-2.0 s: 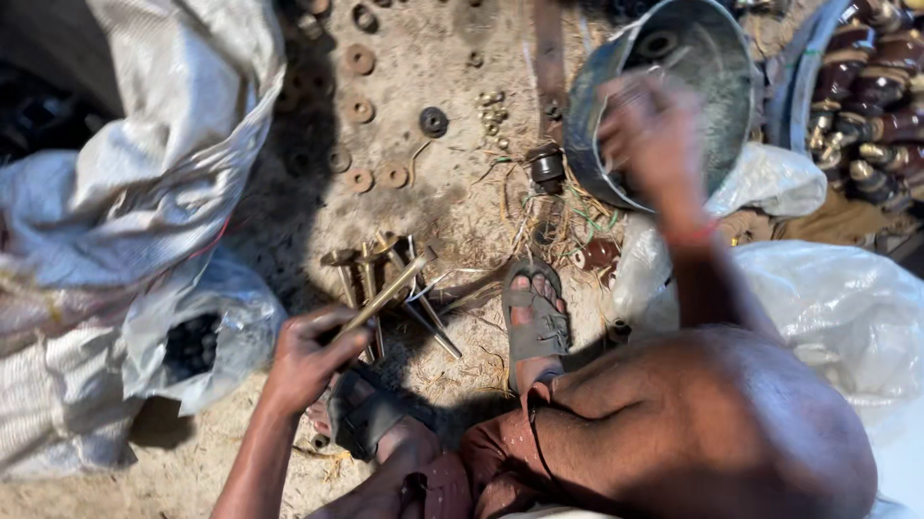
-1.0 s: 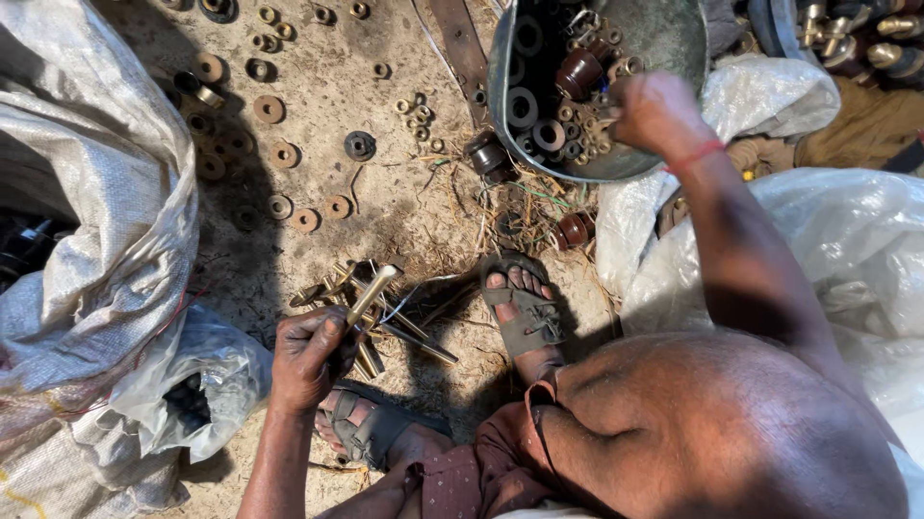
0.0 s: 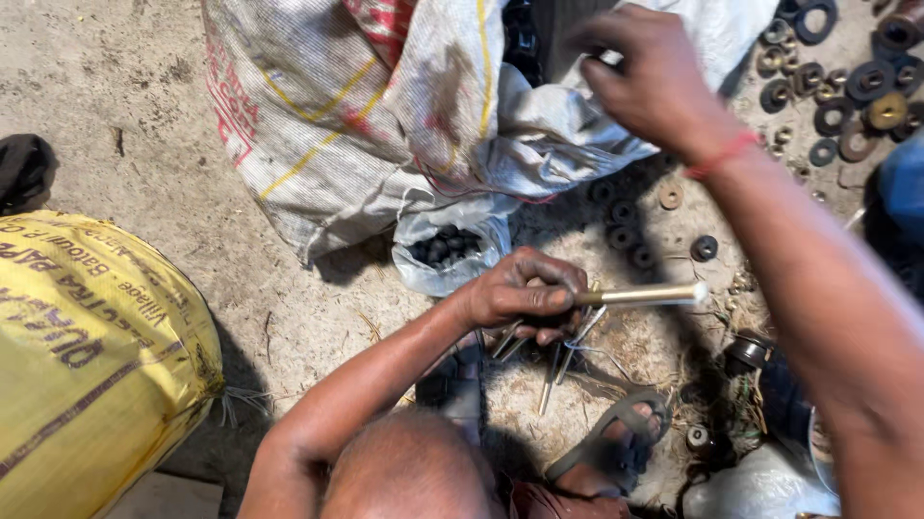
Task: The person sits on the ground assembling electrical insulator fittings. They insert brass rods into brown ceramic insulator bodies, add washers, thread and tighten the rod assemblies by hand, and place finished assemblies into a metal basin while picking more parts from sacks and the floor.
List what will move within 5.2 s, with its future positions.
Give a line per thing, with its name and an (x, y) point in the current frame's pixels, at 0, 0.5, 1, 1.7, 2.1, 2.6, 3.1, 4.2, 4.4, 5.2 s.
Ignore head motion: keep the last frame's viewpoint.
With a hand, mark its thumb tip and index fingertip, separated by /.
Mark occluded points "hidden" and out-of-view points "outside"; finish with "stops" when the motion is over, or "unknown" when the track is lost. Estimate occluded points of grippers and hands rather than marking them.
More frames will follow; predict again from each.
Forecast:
threaded brass rod: (635, 296) (543, 270) (568, 194) (581, 264) (596, 311) (597, 318) (714, 310) (591, 196) (589, 188) (612, 229)
brown ceramic insulator base: hidden hidden (637, 78) (575, 315) (579, 334) (569, 340) (634, 339) (522, 252) (514, 255) (532, 252)
large tan cork washer: hidden hidden hidden (882, 479) (882, 479) (876, 477) outside (522, 238) (531, 253) (599, 278)
brown ceramic insulator with neck: hidden hidden hidden hidden hidden hidden hidden (579, 20) (743, 94) (570, 244)
left hand: (561, 299)/(569, 318) (503, 268)/(513, 296) (522, 230)/(522, 258) (555, 292)/(579, 297) (577, 329)/(597, 321) (571, 334)/(586, 326) (655, 316)/(649, 322) (533, 233)/(557, 214) (536, 226)/(555, 217) (561, 264)/(565, 215)

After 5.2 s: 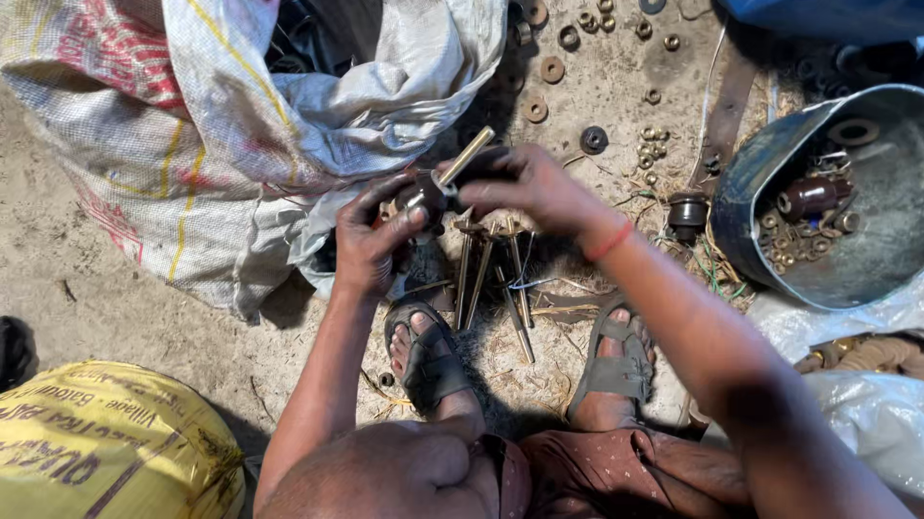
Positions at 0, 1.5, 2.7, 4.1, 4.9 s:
threaded brass rod: (456, 164) (521, 227) (493, 231) (492, 187) (510, 255)
brown ceramic insulator base: (397, 219) (462, 254) (456, 291) (435, 252) (428, 275)
large tan cork washer: (406, 209) (397, 275) (437, 283) hidden (395, 278)
brown ceramic insulator with neck: (429, 196) (501, 239) (474, 258) (459, 224) (470, 267)
small tan cork washer: hidden (518, 224) (491, 237) (481, 195) (505, 256)
black rubber seal: hidden hidden hidden (521, 156) (554, 239)
left hand: (423, 217)/(414, 173) (501, 262)/(495, 234) (456, 262)/(468, 247) (444, 229)/(450, 206) (472, 289)/(466, 251)
right hand: (478, 176)/(464, 164) (526, 246)/(516, 214) (515, 150)/(515, 130) (536, 165)/(523, 140) (562, 250)/(552, 230)

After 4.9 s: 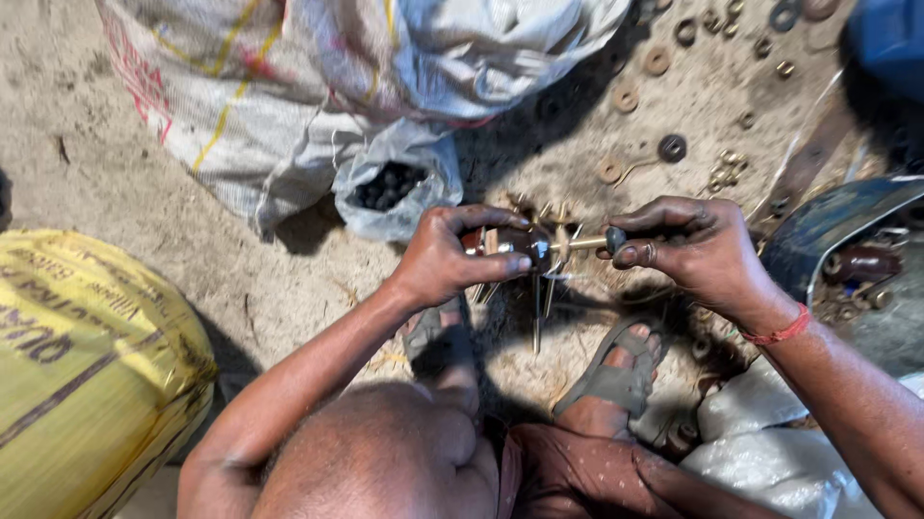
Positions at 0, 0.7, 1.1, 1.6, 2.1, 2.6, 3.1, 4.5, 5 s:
threaded brass rod: (567, 245) (575, 182) (576, 164) (552, 159) (589, 183) (575, 170) (573, 187) (568, 177) (570, 178)
brown ceramic insulator base: (475, 242) (509, 233) (503, 234) (495, 220) (489, 212) (488, 215) (468, 207) stops
large tan cork washer: (491, 242) (508, 231) (516, 225) (508, 216) (500, 207) (490, 204) (479, 201) hidden hidden
brown ceramic insulator with neck: (521, 247) (534, 211) (532, 199) (516, 197) (532, 203) (526, 195) (515, 201) stops
small tan cork washer: (560, 245) (558, 193) (559, 175) (535, 174) (566, 192) (553, 180) (550, 192) (548, 182) (549, 184)
black rubber seal: (615, 241) (569, 186) (571, 166) (543, 166) (578, 187) (566, 175) (562, 190) (562, 180) (563, 181)
brass cap collar: hidden (685, 27) (626, 125) (553, 158) (591, 183) (579, 168) (576, 186) (576, 175) (577, 175)
brass nut: hidden hidden hidden hidden hidden (619, 149) (617, 176) (609, 167) (607, 169)
left hand: (520, 269)/(519, 228) (517, 215)/(523, 199) (515, 196)/(528, 184) (498, 197)/(508, 174) (527, 220)/(526, 185) (514, 207)/(521, 178) (506, 214)/(513, 184) (507, 204)/(514, 178) (507, 206)/(514, 180)
right hand: (621, 255)/(615, 231) (683, 39)/(680, 13) (660, 99)/(658, 95) (680, 121)/(679, 106) (749, 142)/(760, 139) (619, 169)/(630, 141) (621, 146)/(621, 188) (629, 153)/(623, 127) (626, 163)/(618, 136)

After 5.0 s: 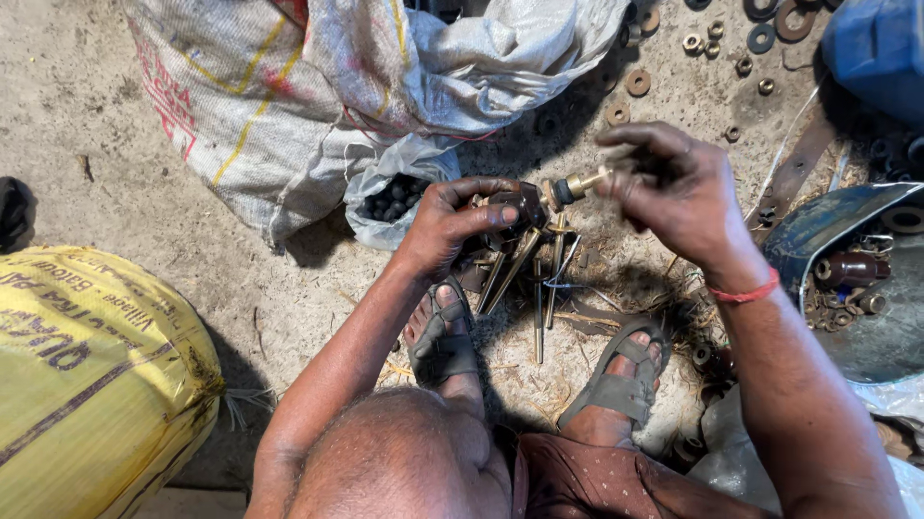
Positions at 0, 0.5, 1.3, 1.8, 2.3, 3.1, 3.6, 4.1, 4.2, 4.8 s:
threaded brass rod: (569, 189) (566, 187) (545, 236) outside hidden hidden hidden hidden hidden hidden
brown ceramic insulator base: (474, 219) (471, 219) (528, 221) outside hidden hidden hidden hidden hidden hidden
brown ceramic insulator with neck: (517, 206) (519, 206) (554, 243) outside hidden hidden hidden hidden hidden hidden
threaded brass rod: hidden hidden hidden hidden hidden (498, 235) (500, 252) (501, 192) (486, 162) (630, 271)
left hand: (509, 216)/(516, 193) (510, 215)/(515, 191) (545, 238)/(557, 209) (415, 176)/(435, 149) (444, 196)/(458, 173) (493, 289)/(484, 281) (506, 321)/(500, 314) (536, 236)/(524, 196) (513, 216)/(511, 211) (585, 258)/(582, 278)
right hand: (621, 173)/(612, 149) (605, 174)/(601, 140) (574, 278)/(571, 187) outside unknown

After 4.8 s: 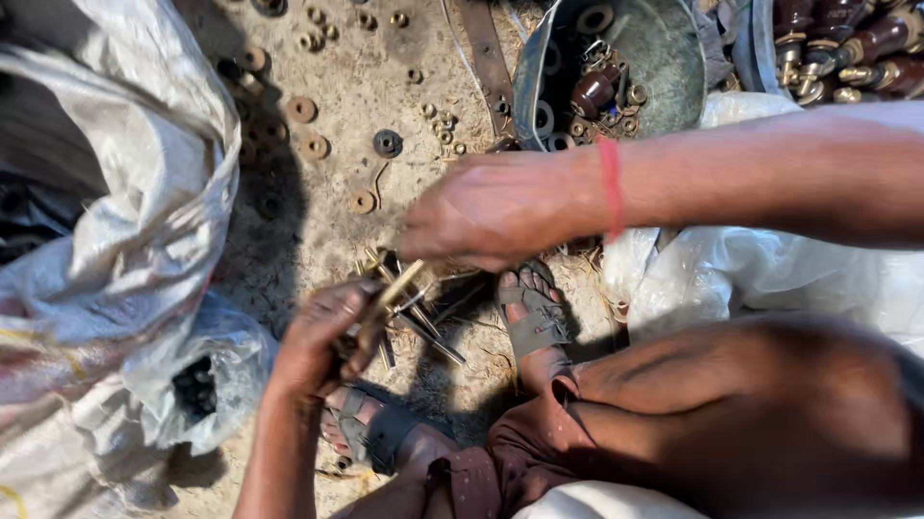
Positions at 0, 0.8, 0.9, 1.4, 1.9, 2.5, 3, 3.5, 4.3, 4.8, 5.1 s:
threaded brass rod: (390, 293) (342, 243) (351, 246) (340, 230) (345, 234) (345, 230) (354, 246) (408, 236) (269, 308) (187, 321) (220, 315)
large tan cork washer: hidden hidden hidden hidden hidden (579, 127) (579, 131) (642, 111) hidden hidden hidden
brown ceramic insulator base: hidden hidden hidden hidden hidden hidden hidden hidden hidden (47, 147) (127, 228)
left hand: (364, 302)/(385, 309) (308, 279)/(346, 286) (316, 277)/(351, 291) (312, 266)/(349, 278) (322, 268)/(355, 281) (323, 266)/(355, 280) (327, 278)/(358, 292) (379, 278)/(385, 294) (279, 337)/(303, 331) (215, 360)/(248, 356) (230, 341)/(252, 350)
right hand: (428, 283)/(411, 248) (535, 156)/(534, 117) (534, 161)/(534, 120) (614, 173)/(616, 146) (524, 153)/(529, 133) (558, 181)/(559, 165) (581, 135)/(572, 131) (445, 251)/(431, 226) (115, 161)/(144, 162) (20, 172)/(9, 149) (191, 276)/(100, 218)

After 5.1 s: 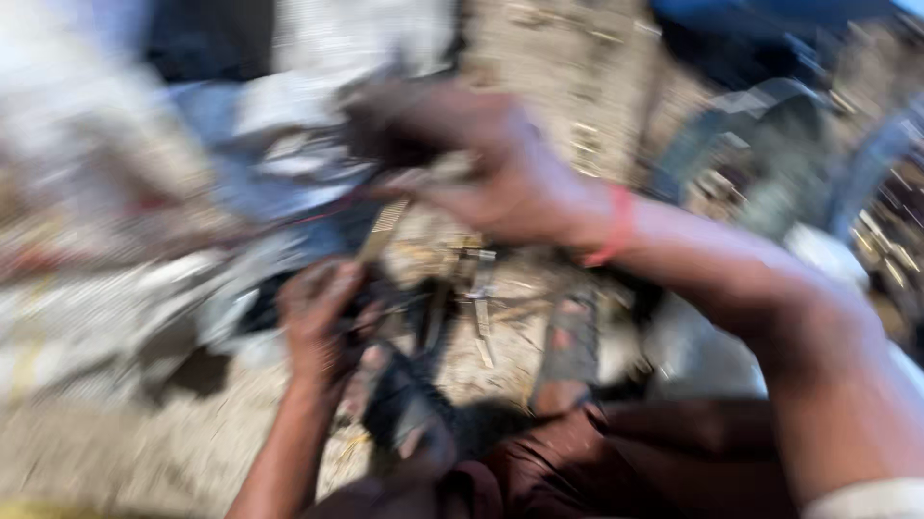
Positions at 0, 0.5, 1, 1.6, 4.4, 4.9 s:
threaded brass rod: (375, 242) (558, 198) (583, 232) (528, 259) (331, 291) (418, 205)
brown ceramic insulator base: (387, 127) (778, 137) (555, 288) (491, 286) (273, 318) (372, 282)
large tan cork washer: hidden hidden (682, 203) (697, 200) (282, 312) (368, 261)
left hand: (350, 267)/(361, 284) (526, 200)/(537, 218) (565, 288)/(569, 264) (497, 277)/(503, 260) (258, 332)/(320, 263) (375, 254)/(390, 242)
right hand: (404, 200)/(380, 107) (739, 240)/(806, 149) (691, 215)/(713, 202) (682, 202)/(707, 177) unknown

